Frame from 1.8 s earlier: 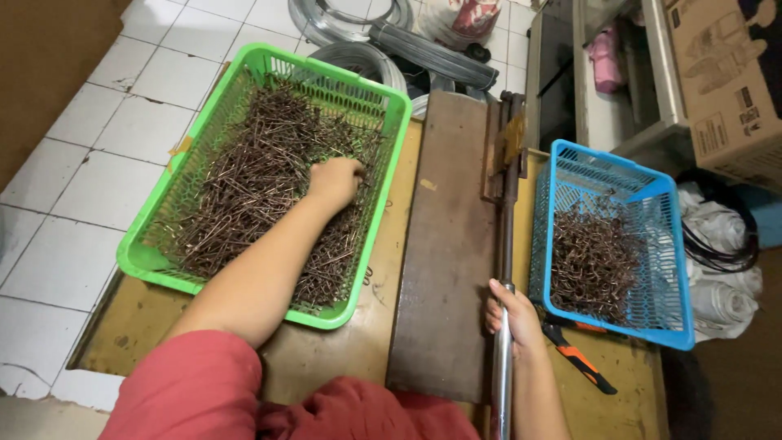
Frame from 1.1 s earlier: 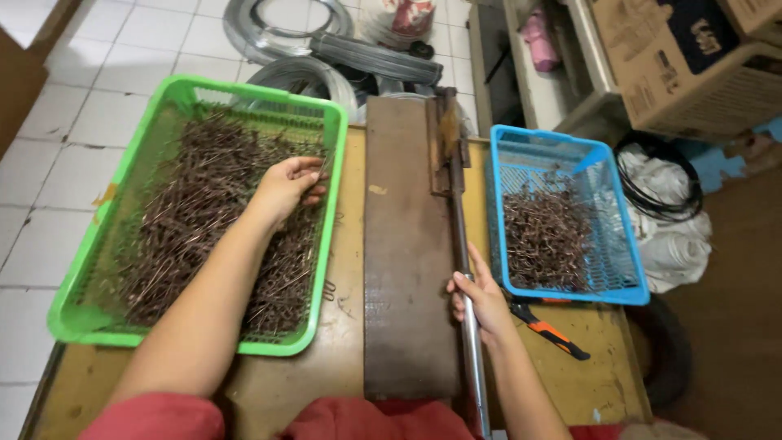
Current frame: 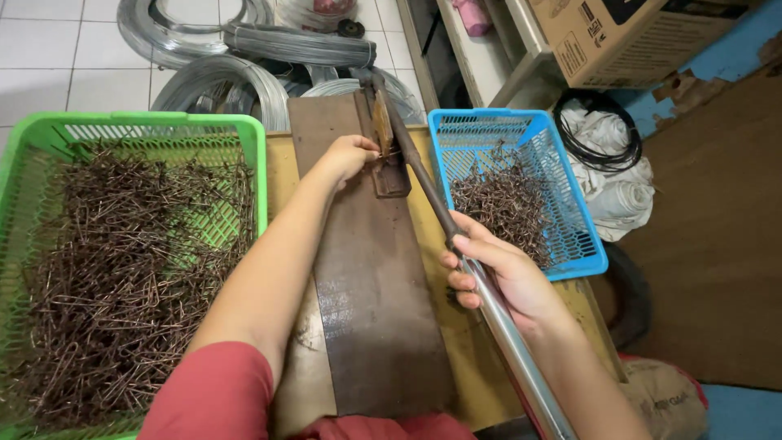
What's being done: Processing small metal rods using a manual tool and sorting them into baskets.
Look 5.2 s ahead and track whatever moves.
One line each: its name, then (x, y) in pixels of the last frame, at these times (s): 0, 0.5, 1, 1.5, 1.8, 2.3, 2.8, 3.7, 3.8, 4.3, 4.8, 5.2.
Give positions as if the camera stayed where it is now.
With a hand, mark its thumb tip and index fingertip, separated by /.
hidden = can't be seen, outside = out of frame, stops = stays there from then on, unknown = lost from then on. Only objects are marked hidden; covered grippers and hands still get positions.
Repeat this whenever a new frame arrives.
long metal lever handle of the bending tool: (455, 235) (444, 254) (439, 268) (438, 269) (434, 269) (432, 268) (431, 275) (427, 269) (426, 272) (426, 272) (427, 274) (433, 277)
left hand: (378, 157)/(379, 151) (382, 153)/(377, 138) (378, 142)/(368, 130) (377, 152)/(380, 156) (379, 153)/(380, 156) (383, 117)/(374, 110) (496, 267)/(492, 234) (490, 264)/(497, 232) (490, 263)/(498, 232) (489, 269)/(500, 230) (487, 266)/(496, 233) (366, 163)/(356, 136)
right hand: (457, 241)/(441, 218) (440, 270)/(437, 239) (433, 275)/(435, 247) (431, 278)/(434, 245) (428, 279)/(431, 247) (426, 277)/(431, 244) (414, 284)/(417, 279) (415, 285)/(420, 271) (414, 287)/(418, 274) (417, 288)/(430, 261) (420, 288)/(421, 274) (419, 291)/(428, 244)

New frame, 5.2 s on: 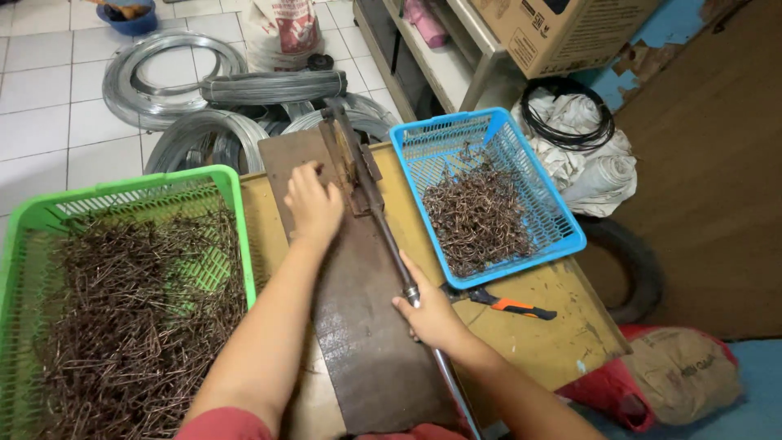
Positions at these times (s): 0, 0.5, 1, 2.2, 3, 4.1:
long metal lever handle of the bending tool: (408, 286) (416, 264) (414, 253) (414, 292) (411, 293) (410, 279)
small copper-colored metal rod: (353, 180) (344, 185) (351, 199) (427, 268) hidden hidden
left hand: (331, 188)/(316, 165) (338, 184)/(341, 183) (342, 196)/(345, 195) (437, 285)/(439, 279) (429, 267)/(428, 233) (234, 276)/(228, 270)
right hand: (396, 302)/(399, 255) (403, 282)/(422, 233) (397, 270)/(407, 227) (394, 295)/(396, 288) (399, 302)/(401, 273) (398, 296)/(405, 251)

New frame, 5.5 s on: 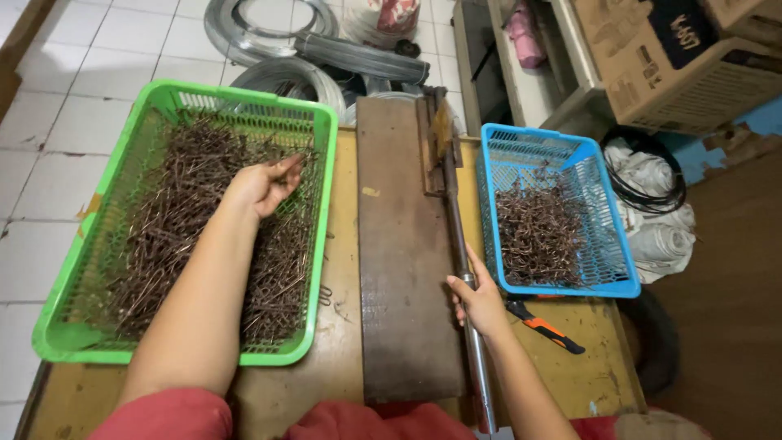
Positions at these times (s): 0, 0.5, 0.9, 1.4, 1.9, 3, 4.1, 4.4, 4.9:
long metal lever handle of the bending tool: (464, 274) (493, 240) (491, 227) (475, 250) (469, 261) (463, 263) (464, 263) (457, 265) (456, 266)
small copper-colored metal rod: (291, 172) (343, 153) (413, 154) (425, 150) (428, 148) (428, 150) (443, 147) stops
left hand: (290, 164)/(296, 160) (350, 152)/(354, 144) (408, 157)/(408, 153) (422, 152)/(421, 145) (422, 145)/(420, 133) (423, 154)/(424, 152) (514, 238)/(524, 209) (505, 246)/(519, 218) (503, 244)/(517, 219)
right hand: (449, 279)/(465, 245) (480, 255)/(498, 213) (478, 243)/(493, 201) (461, 267)/(482, 224) (459, 274)/(477, 238) (453, 273)/(468, 239) (443, 277)/(452, 277) (444, 279)/(453, 278) (447, 283)/(452, 282)

